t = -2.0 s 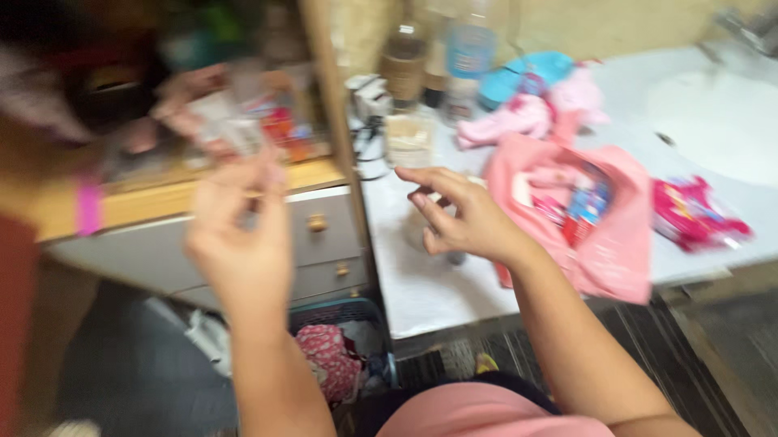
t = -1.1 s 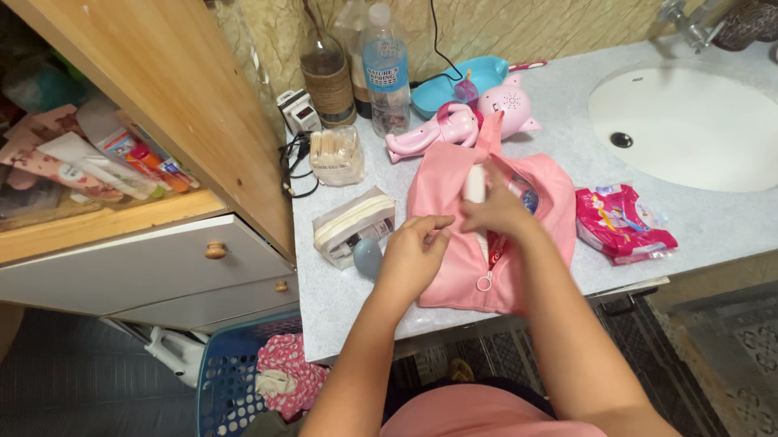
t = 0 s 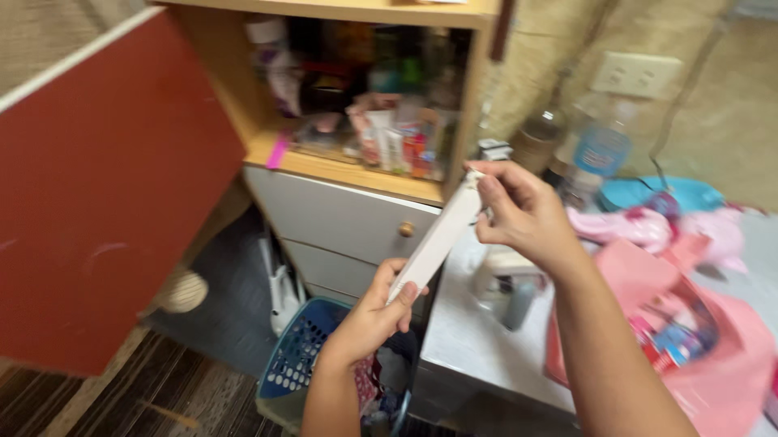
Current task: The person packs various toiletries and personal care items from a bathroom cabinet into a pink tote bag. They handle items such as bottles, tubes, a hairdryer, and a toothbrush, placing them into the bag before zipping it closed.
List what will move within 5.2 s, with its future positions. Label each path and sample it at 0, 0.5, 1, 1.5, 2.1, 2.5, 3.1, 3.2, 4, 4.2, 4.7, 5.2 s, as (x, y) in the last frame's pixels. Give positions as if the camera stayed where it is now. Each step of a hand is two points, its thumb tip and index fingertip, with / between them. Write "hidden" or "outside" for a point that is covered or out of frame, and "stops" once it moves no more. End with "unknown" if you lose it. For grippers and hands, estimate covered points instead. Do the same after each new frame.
pink tote bag: (663, 346) (663, 346) (663, 346) (663, 346) (663, 346) (663, 346) (661, 360) (665, 362) (665, 354) (668, 353) (670, 356) (633, 336)
slim white box: (435, 239) (311, 180) (359, 121) hidden hidden hidden hidden hidden hidden hidden hidden hidden
slim white box: hidden hidden hidden hidden hidden hidden hidden hidden (612, 329) (614, 327) (664, 343) (746, 375)
left hand: (414, 284)/(418, 271) (297, 210)/(306, 198) (357, 128)/(351, 130) (363, 130)/(362, 125) (447, 193)/(447, 187) (657, 316)/(657, 307) (657, 368)/(602, 298) (662, 374)/(604, 301) (596, 306)/(591, 307) (595, 306)/(592, 304) (601, 305)/(598, 289) (656, 315)/(650, 293)
right hand: (482, 183)/(468, 170) (333, 209)/(345, 156) (369, 202)/(374, 176) (398, 204)/(404, 181) (508, 223)/(496, 215) (702, 300)/(686, 293) (654, 355)/(641, 320) (646, 350)/(629, 301) (602, 333)/(625, 301) (602, 332)/(627, 299) (653, 346)/(654, 310) (734, 363)/(712, 342)

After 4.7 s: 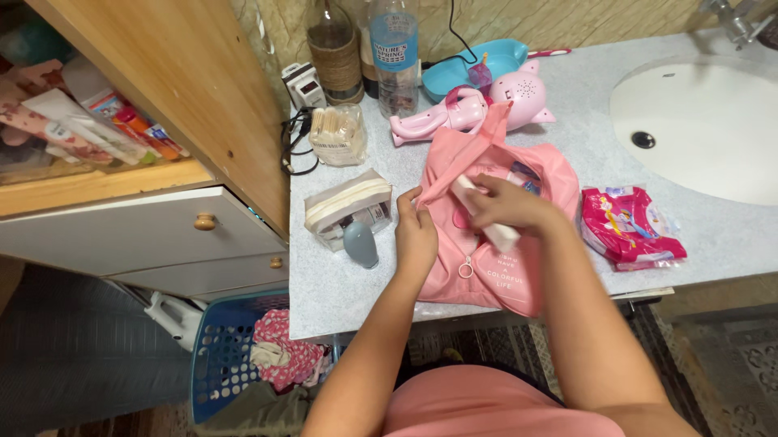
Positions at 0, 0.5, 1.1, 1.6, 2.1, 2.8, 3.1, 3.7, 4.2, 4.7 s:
pink tote bag: (496, 221) (464, 218) stops
slim white box: (485, 214) (524, 230) (291, 190) (62, 202) outside (50, 81) (47, 77) (8, 88) hidden hidden
left hand: (421, 207)/(417, 190) (449, 205)/(445, 182) (248, 186)/(224, 150) (20, 260)/outside outside (44, 105)/(48, 101) (55, 103)/(62, 96) (21, 129)/(13, 110) (20, 192)/(14, 177) (427, 226)/(439, 202)
right hand: (474, 223)/(475, 184) (512, 225)/(500, 208) (341, 212)/(320, 181) (138, 210)/(135, 202) (25, 269)/(33, 227) (74, 248)/(79, 221) (82, 248)/(83, 222) (102, 248)/(106, 221) (156, 207)/(146, 191) (469, 168)/(459, 158)

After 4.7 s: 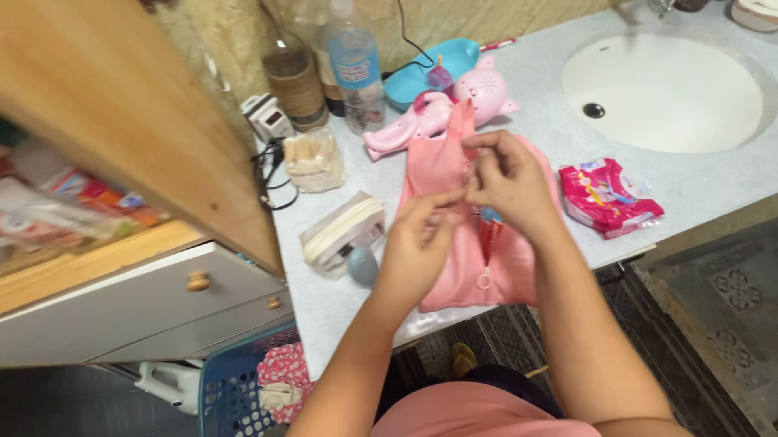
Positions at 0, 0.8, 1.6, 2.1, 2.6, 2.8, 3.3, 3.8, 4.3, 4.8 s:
pink tote bag: (477, 225) (487, 212) stops
Colgate toothbrush pack: (490, 221) (490, 221) (490, 221) (490, 221) (490, 221) (516, 197) (510, 188) (507, 185) (396, 136) outside
pink tube with nozzle: hidden (455, 175) (535, 142) (564, 165) (578, 167) (576, 165) (581, 166) (558, 155) (487, 242) hidden
small hot-pink sachet: hidden (472, 205) (472, 205) (476, 181) (488, 187) (469, 210) stops
left hand: (454, 224)/(459, 199) (451, 210)/(427, 174) (458, 230)/(439, 203) (474, 195)/(459, 174) (474, 185)/(474, 151) (509, 211)/(487, 194) (518, 217)/(497, 207) (501, 234)/(481, 217) (420, 216)/(402, 202) outside/(15, 411)
right hand: (477, 160)/(464, 152) (457, 184)/(444, 170) (543, 135)/(556, 102) (563, 168)/(564, 124) (577, 168)/(578, 126) (575, 167)/(580, 123) (584, 168)/(594, 121) (555, 164)/(558, 127) (476, 247)/(443, 211) (165, 383)/(154, 353)

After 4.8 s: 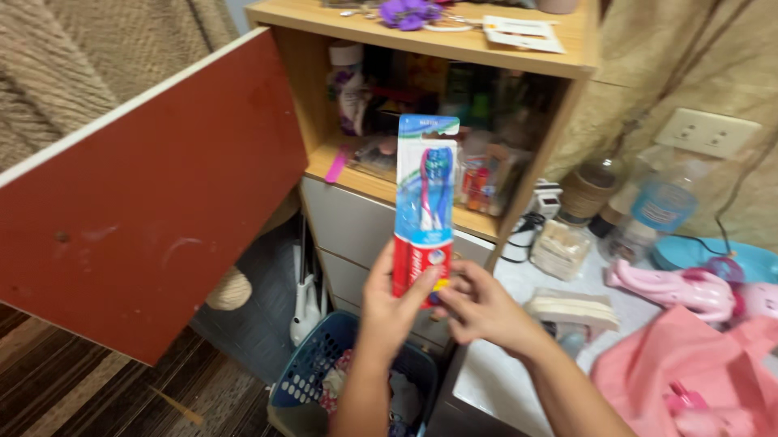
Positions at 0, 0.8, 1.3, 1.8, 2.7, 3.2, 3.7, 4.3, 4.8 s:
Colgate toothbrush pack: (425, 209) (375, 103) (409, 115) (412, 117) (411, 139) stops
pink tube with nozzle: hidden hidden hidden hidden (701, 409) (701, 409) (701, 419) outside outside
left hand: (427, 272)/(417, 244) (384, 137)/(383, 118) (410, 150)/(409, 123) (408, 149)/(408, 148) (404, 143)/(397, 136) (470, 207)/(470, 198) (677, 403)/(693, 405) outside/(670, 377) (765, 411)/(762, 357)
right hand: (442, 292)/(438, 273) (387, 237)/(388, 222) (399, 234)/(399, 223) (402, 234)/(400, 225) (423, 235)/(416, 226) (487, 258)/(480, 262) outside/(677, 382) outside outside

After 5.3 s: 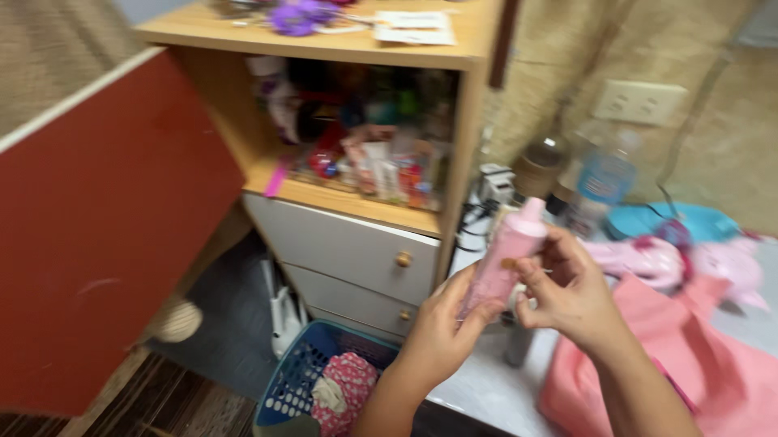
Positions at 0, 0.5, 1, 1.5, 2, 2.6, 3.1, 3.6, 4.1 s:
pink tote bag: (663, 364) (663, 364) (663, 364) (663, 364) (681, 394) (694, 406) (691, 383) (691, 383) (685, 406)
pink tube with nozzle: (503, 261) (272, 158) (297, 110) (509, 279) (698, 378) (713, 397) stops
blue-grey teardrop bottle: (519, 344) (519, 344) (519, 344) (519, 344) (519, 344) (519, 344) (522, 338) (537, 343) (682, 367)
left hand: (499, 304)/(484, 263) (293, 185)/(275, 167) (321, 142)/(311, 123) (496, 311)/(489, 288) (612, 391)/(614, 385) (617, 379)/(622, 361) (544, 349)/(537, 314) (544, 354)/(534, 318) (644, 401)/(631, 366)
right hand: (515, 267)/(522, 229) (428, 265)/(417, 252) (446, 261)/(438, 254) (518, 293)/(537, 263) (683, 367)/(744, 366) (663, 386)/(685, 358) (570, 342)/(560, 318) (547, 356)/(548, 327) (705, 361)/(725, 360)

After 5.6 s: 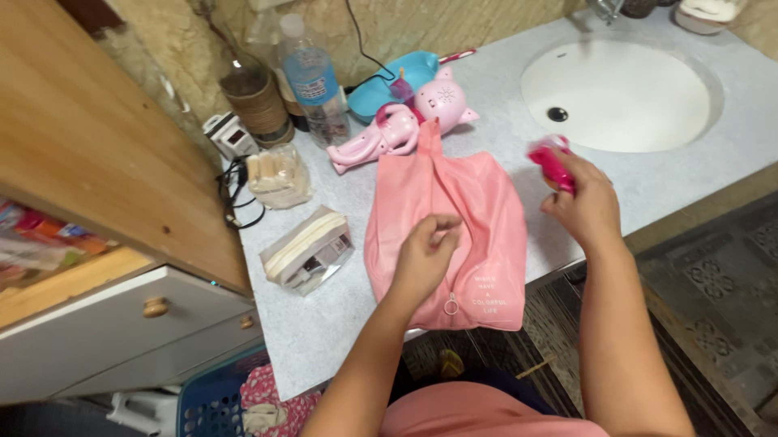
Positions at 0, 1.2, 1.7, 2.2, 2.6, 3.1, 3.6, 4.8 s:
magenta plastic packet: (554, 164) (214, 377) outside outside (27, 364) (31, 361) outside outside
left hand: (461, 226)/(462, 214) (180, 393)/(167, 336) outside outside outside outside outside outside
right hand: (549, 193)/(547, 150) (195, 352)/(185, 339) outside outside outside/(11, 340) outside/(13, 332) outside outside

